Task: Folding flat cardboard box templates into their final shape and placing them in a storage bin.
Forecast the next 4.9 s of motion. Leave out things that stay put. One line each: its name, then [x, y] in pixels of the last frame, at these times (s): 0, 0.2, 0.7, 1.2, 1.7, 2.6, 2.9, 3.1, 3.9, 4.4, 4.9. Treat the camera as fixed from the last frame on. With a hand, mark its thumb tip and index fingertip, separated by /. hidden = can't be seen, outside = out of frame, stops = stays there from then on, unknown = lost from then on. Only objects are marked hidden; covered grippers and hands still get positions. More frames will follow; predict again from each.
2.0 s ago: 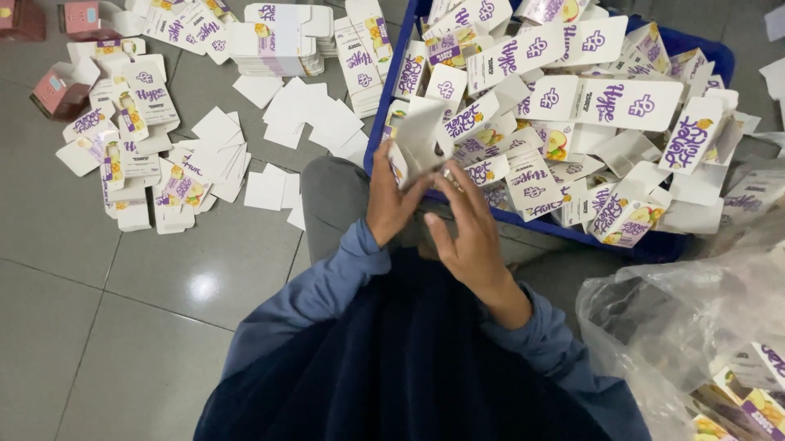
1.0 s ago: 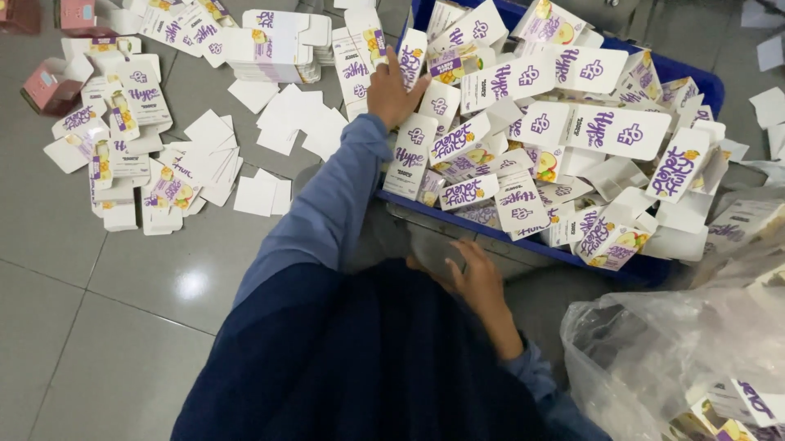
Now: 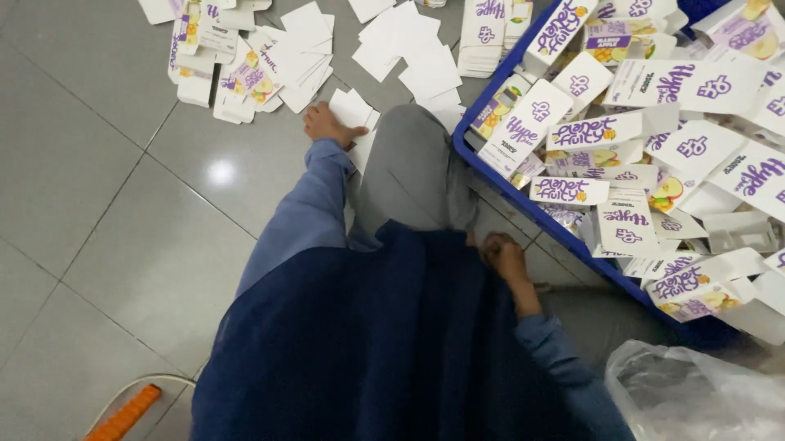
fruit-print box template: [251, 77] [251, 77] [251, 77] [253, 83] [322, 129] [340, 113] [344, 109] [344, 119] [346, 89] [350, 133] [371, 122]
flat Hype box template: [202, 43] [202, 43] [202, 43] [202, 43] [202, 43] [204, 57] [232, 105] [308, 117] [340, 121] [347, 154] [358, 145]
flat Hype box template: outside outside outside outside outside outside outside outside outside [341, 112] [370, 123]
flat Hype box template: hidden hidden hidden hidden [212, 40] [212, 40] [212, 40] [212, 40] [212, 40] [212, 40] [252, 57]
white paper card: [347, 110] [336, 102] [301, 93] hidden hidden hidden hidden hidden hidden hidden hidden
left hand: [365, 129]/[326, 106] [357, 125]/[317, 99] [347, 119]/[313, 104] [273, 87]/[247, 96] [321, 147]/[309, 136] [217, 78]/[188, 90] [242, 123]/[225, 130] [315, 151]/[311, 159] [248, 7]/[226, 9] [326, 140]/[332, 144] [268, 82]/[216, 70]
right hand: [487, 248]/[487, 243] [493, 256]/[492, 242] [411, 204]/[403, 192] [400, 207]/[399, 197] [360, 157]/[368, 126] [366, 137]/[368, 131] [371, 129]/[371, 131] [360, 132]/[358, 131] [362, 123]/[373, 93] [364, 150]/[371, 120] [376, 150]/[376, 135]

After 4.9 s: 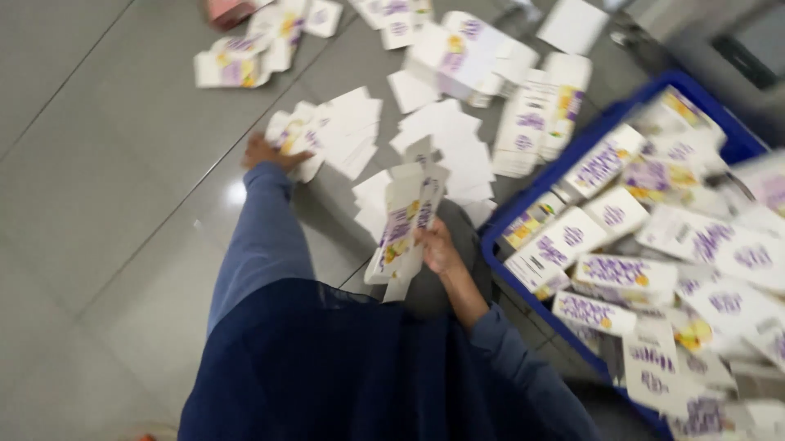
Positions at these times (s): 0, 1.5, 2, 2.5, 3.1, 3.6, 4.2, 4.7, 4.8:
fruit-print box template: [415, 220] [641, 247] [701, 273] [758, 322] [754, 331] [737, 321] [694, 340] [682, 324] [693, 331]
flat Hype box template: [408, 208] hidden [779, 308] stops
flat Hype box template: [298, 137] [582, 234] [598, 241] [593, 242] [594, 246] [590, 249] [650, 302] stops
left hand: [308, 153]/[259, 137] [545, 228]/[518, 191] [567, 242]/[533, 197] [568, 250]/[531, 201] [576, 249]/[544, 201] [575, 251]/[546, 205] [661, 381]/[682, 342] [680, 336]/[655, 309] [680, 329]/[659, 315]
right hand: [412, 234]/[412, 216] [642, 255]/[706, 249] [699, 287]/[736, 290] [784, 364]/outside [782, 375]/outside [769, 372]/outside [684, 392]/[762, 356] [686, 371]/[644, 380] [697, 368]/[660, 371]

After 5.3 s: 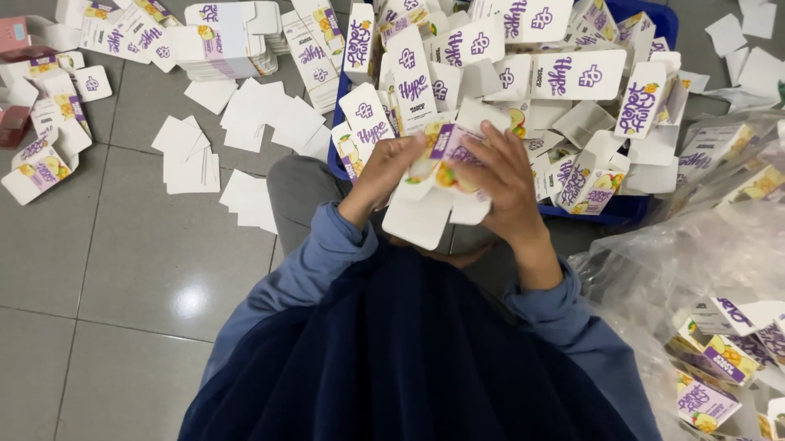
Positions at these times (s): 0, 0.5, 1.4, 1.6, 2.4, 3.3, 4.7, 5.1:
fruit-print box template: [446, 169] [463, 138] [486, 161] [458, 197] [460, 181] [447, 189] [465, 201] [598, 124]
left hand: [418, 139]/[429, 148] [459, 195]/[433, 115] [433, 195]/[428, 116] [439, 198]/[466, 155] [447, 190]/[431, 134] [450, 219]/[433, 139] [464, 238]/[451, 146] [436, 203]/[412, 140]
right hand: [449, 184]/[452, 158] [465, 177]/[472, 152] [504, 152]/[479, 151] [478, 160]/[459, 161] [475, 184]/[490, 141] [477, 181]/[467, 165] [460, 201]/[469, 171] [632, 157]/[615, 150]

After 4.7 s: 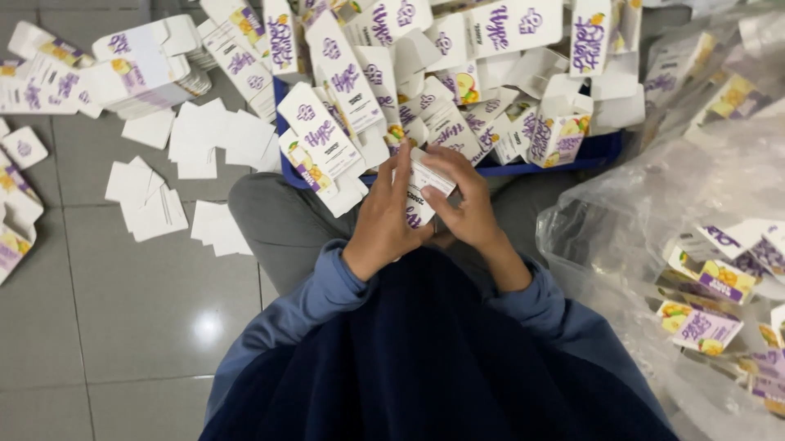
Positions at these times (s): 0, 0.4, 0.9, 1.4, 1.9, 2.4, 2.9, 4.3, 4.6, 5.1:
fruit-print box template: [428, 190] [552, 78] [520, 80] [515, 84] [429, 151] [331, 226] [362, 236] [406, 224] [360, 230] [370, 265]
white paper insert: hidden hidden hidden hidden hidden hidden hidden [158, 159] [309, 203] [313, 253]
left hand: [436, 227]/[400, 137] [397, 199]/[357, 140] [348, 192]/[311, 154] [332, 179]/[286, 160] [364, 236]/[317, 199] [352, 256]/[297, 215] [220, 198]/[177, 190] [132, 170]/[135, 174] [286, 220]/[283, 211] [310, 266]/[311, 260]
right hand: [424, 190]/[426, 158] [592, 106]/[575, 101] [554, 97]/[569, 96] [534, 97]/[560, 84] [625, 106]/[594, 101] [372, 244]/[353, 207] [358, 274]/[350, 219] [391, 274]/[394, 189] [344, 275]/[343, 181] [371, 274]/[349, 228]

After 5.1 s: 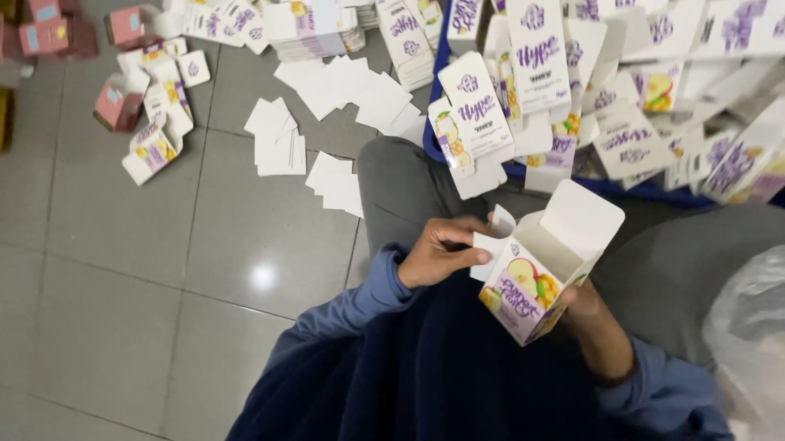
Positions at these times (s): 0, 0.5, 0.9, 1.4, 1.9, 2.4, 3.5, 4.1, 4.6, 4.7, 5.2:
fruit-print box template: [542, 272] [545, 293] [618, 215] [683, 138] [757, 141] [766, 41] [770, 67] stops
white paper insert: [493, 245] [482, 259] [532, 191] [528, 139] [556, 137] [584, 149] [619, 152] [631, 144] [621, 148] [622, 149] outside
left hand: [487, 257]/[488, 251] [480, 254]/[510, 240] [520, 185]/[543, 164] [517, 143]/[519, 123] [570, 146]/[552, 101] [585, 131]/[575, 113] [614, 137]/[610, 129] [613, 155]/[612, 135] [636, 143]/[621, 137] [636, 145]/[620, 138] [667, 87]/[713, 32]
right hand: [552, 283]/[524, 227] [543, 317]/[542, 262] [621, 191]/[622, 163] [665, 184]/[714, 87] [746, 183]/[747, 86] [749, 54]/outside [643, 163]/[649, 134] [657, 154]/[654, 145] [646, 165]/[638, 151] [646, 176]/[640, 153] [778, 221]/outside

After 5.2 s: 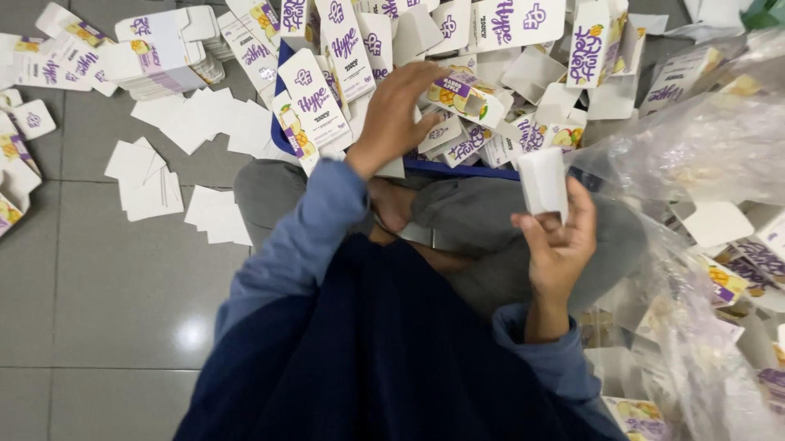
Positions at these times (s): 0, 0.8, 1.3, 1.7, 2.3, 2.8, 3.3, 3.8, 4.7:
fruit-print box template: [467, 98] [481, 96] [499, 65] [419, 152] [385, 171] [399, 199] [446, 212] [449, 227] [513, 30]
white paper insert: [542, 184] [551, 175] [567, 145] [472, 178] hidden hidden hidden hidden hidden
left hand: [435, 118]/[445, 72] [443, 109]/[468, 74] [454, 110]/[461, 34] [429, 154]/[390, 133] [417, 180]/[381, 172] [413, 195]/[372, 188] [391, 249]/[392, 233] [430, 249]/[420, 236] [416, 256]/[420, 233]
right hand: [525, 220]/[566, 182] [552, 211]/[587, 176] [568, 186]/[612, 146] [483, 199]/[505, 172] [399, 200]/[395, 188] [433, 224]/[458, 192] [486, 216]/[474, 195] [494, 223]/[479, 207] [481, 41]/[498, 21]

